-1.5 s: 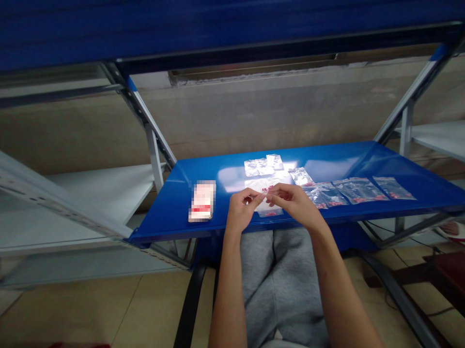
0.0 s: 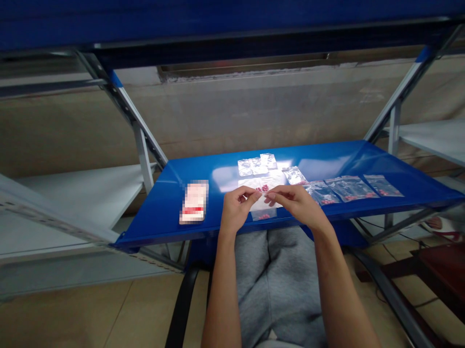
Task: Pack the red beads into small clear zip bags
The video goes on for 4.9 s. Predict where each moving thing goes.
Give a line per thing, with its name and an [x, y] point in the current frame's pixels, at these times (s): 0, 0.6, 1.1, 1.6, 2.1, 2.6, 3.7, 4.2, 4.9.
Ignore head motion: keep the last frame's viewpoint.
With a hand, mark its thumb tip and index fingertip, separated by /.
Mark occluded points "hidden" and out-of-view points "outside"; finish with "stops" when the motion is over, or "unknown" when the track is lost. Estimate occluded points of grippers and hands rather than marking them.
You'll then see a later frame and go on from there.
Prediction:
clear zip bag with red beads: [264, 207] [276, 205] [313, 184] [319, 165] [313, 168] [304, 173] stops
small clear zip bag: [268, 161] [268, 161] [268, 161] [268, 161] [268, 161] hidden [263, 165] [262, 199] [263, 198]
left hand: [262, 193]/[260, 197] [269, 191]/[269, 192] [291, 168]/[290, 166] [305, 162]/[307, 156] [304, 168]/[295, 160] [280, 159]/[278, 157] [258, 165]/[259, 164] [255, 197]/[260, 191] [272, 205]/[261, 182]
right hand: [266, 195]/[266, 204] [277, 203]/[272, 199] [309, 175]/[308, 179] [321, 167]/[317, 163] [314, 169]/[311, 167] [305, 163]/[301, 163] [272, 170]/[277, 156] [265, 191]/[266, 185] [262, 190]/[268, 196]

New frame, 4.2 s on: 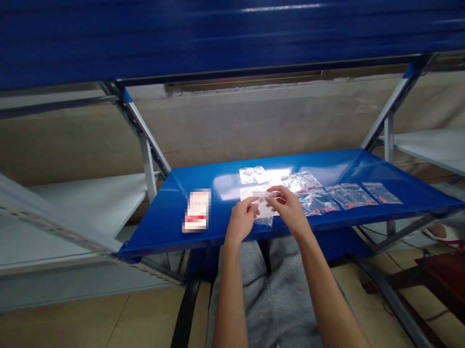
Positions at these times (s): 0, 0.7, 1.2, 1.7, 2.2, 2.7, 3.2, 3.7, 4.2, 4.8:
small clear zip bag: [264, 207] [264, 206] [258, 206] [251, 207] [250, 207] [251, 209] stops
left hand: [257, 205]/[261, 199] [274, 213]/[263, 190] [267, 210]/[257, 193] [257, 213]/[248, 195] [256, 215]/[248, 197] [260, 218]/[252, 199] stops
right hand: [266, 199]/[268, 193] [264, 198]/[270, 204] [262, 197]/[263, 201] [268, 197]/[267, 199] [269, 199]/[268, 202] [255, 207]/[253, 210] [272, 199]/[268, 198] [271, 198]/[269, 197] [267, 195]/[265, 196] [257, 207]/[253, 209]

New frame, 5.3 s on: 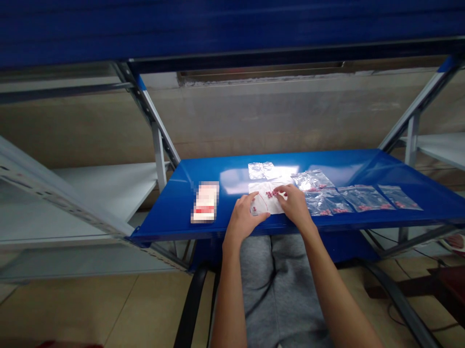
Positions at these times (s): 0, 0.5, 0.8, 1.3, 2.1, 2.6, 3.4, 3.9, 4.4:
right hand: [278, 194]/[273, 193] [271, 196]/[267, 195] [272, 197]/[268, 196] [271, 196]/[267, 195] [278, 201]/[275, 199] [275, 206]/[272, 204] [265, 204]/[262, 207] [270, 204]/[266, 204] [268, 200]/[265, 203]

